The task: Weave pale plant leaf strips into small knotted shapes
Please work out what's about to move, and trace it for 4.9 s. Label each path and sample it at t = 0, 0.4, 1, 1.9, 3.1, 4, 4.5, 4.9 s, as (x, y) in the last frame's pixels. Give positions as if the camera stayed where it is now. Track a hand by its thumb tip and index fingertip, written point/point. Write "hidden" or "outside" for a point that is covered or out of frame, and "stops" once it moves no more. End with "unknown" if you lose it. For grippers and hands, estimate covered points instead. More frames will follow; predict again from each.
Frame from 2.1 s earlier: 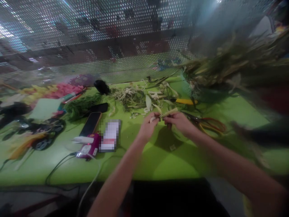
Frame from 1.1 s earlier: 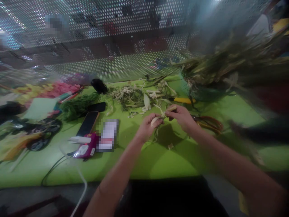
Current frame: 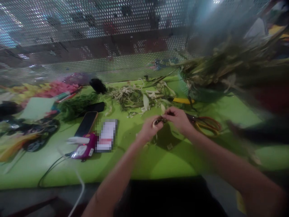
left hand: (163, 123)/(163, 123) (162, 117)/(160, 119) (161, 117)/(160, 118) (162, 119)/(164, 114) (160, 118)/(159, 117) (160, 118)/(159, 118) (158, 116)/(158, 118) (162, 120)/(159, 120)
right hand: (162, 115)/(166, 116) (163, 116)/(165, 117) (164, 116)/(166, 114) (160, 117)/(160, 118) (162, 117)/(162, 116) (162, 117)/(162, 116) (162, 119)/(163, 118) (162, 114)/(167, 116)

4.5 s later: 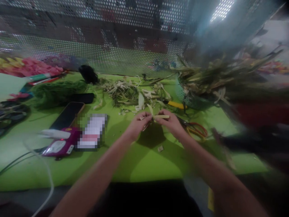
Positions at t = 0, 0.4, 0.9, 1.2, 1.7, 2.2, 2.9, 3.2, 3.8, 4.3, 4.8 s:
left hand: (152, 117)/(152, 119) (156, 122)/(153, 121) (155, 124)/(154, 121) (157, 126)/(157, 124) (154, 120)/(154, 120) (152, 117)/(150, 118) (150, 114)/(153, 117) (154, 119)/(153, 119) (155, 118)/(153, 119) (155, 122)/(153, 120) (155, 121)/(154, 121)
right hand: (156, 121)/(157, 119) (157, 116)/(161, 118) (158, 118)/(158, 115) (157, 117)/(162, 117) (158, 116)/(160, 118) (159, 116)/(160, 111) (154, 121)/(156, 118) stops

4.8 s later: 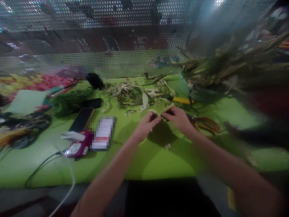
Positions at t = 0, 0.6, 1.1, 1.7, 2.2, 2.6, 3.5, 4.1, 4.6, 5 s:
left hand: (160, 119)/(159, 119) (158, 117)/(157, 115) (160, 119)/(158, 119) (162, 124)/(163, 122) (157, 114)/(155, 115) (160, 116)/(157, 117) (162, 121)/(161, 119) (157, 114)/(154, 115) (157, 114)/(154, 115) (159, 116)/(157, 117)
right hand: (161, 115)/(162, 115) (161, 117)/(161, 115) (163, 115)/(162, 109) (162, 116)/(163, 116) (160, 117)/(162, 115) (161, 115)/(164, 117) (162, 116)/(163, 115) (159, 117)/(160, 116) (161, 117)/(162, 118) (163, 114)/(162, 114)

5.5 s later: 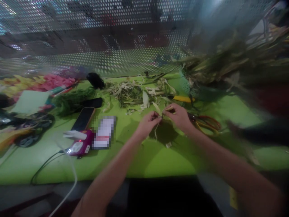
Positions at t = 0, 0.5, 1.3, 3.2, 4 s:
pale woven leaf strips: (161, 114) (153, 110) (155, 111) (159, 112) (159, 113)
left hand: (162, 117)/(160, 118) (155, 112)/(152, 113) (157, 112)/(156, 111) (159, 115)/(159, 114) (158, 112)/(156, 112)
right hand: (164, 111)/(166, 110) (158, 122)/(154, 121) (157, 122)/(154, 122) (163, 115)/(163, 113) (159, 116)/(161, 118)

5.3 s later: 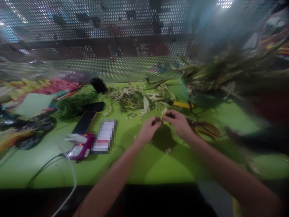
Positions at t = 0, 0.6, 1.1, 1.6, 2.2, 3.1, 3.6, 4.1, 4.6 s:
pale woven leaf strips: (162, 118) (159, 119) (159, 123) (159, 124) (158, 126) (160, 123) (159, 123) (159, 117) (160, 118)
left hand: (161, 122)/(162, 123) (161, 121)/(160, 123) (159, 127)/(158, 129) (159, 127)/(158, 130) (160, 129)/(161, 130) (157, 126)/(157, 123) (159, 124)/(158, 125) (157, 120)/(155, 120) (156, 120)/(155, 121)
right hand: (162, 117)/(165, 117) (161, 120)/(161, 119) (161, 123)/(159, 123) (162, 124)/(160, 125) (163, 127)/(157, 127) (164, 123)/(160, 123) (163, 122)/(161, 121) (160, 119)/(162, 116) (161, 117)/(165, 118)

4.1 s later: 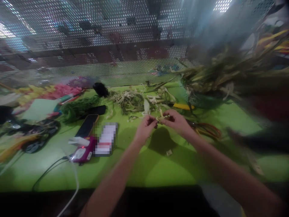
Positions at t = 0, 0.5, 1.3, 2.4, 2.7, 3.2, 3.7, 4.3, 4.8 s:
pale woven leaf strips: (159, 119) (161, 120) (161, 120) (158, 118) (160, 121) (163, 121) (166, 127) (163, 121) (161, 120)
left hand: (158, 122)/(156, 122) (157, 122)/(156, 123) (157, 123)/(158, 127) (154, 120)/(155, 122) (158, 123)/(160, 127) (160, 125)/(160, 131) (165, 131)/(170, 134) (162, 124)/(162, 132) (160, 124)/(162, 132)
right hand: (160, 121)/(162, 118) (161, 118)/(165, 120) (164, 118)/(166, 121) (164, 121)/(165, 123) (162, 120)/(165, 121) (165, 118)/(167, 119) (164, 120)/(165, 119) (164, 117)/(168, 120) (160, 123)/(162, 122)

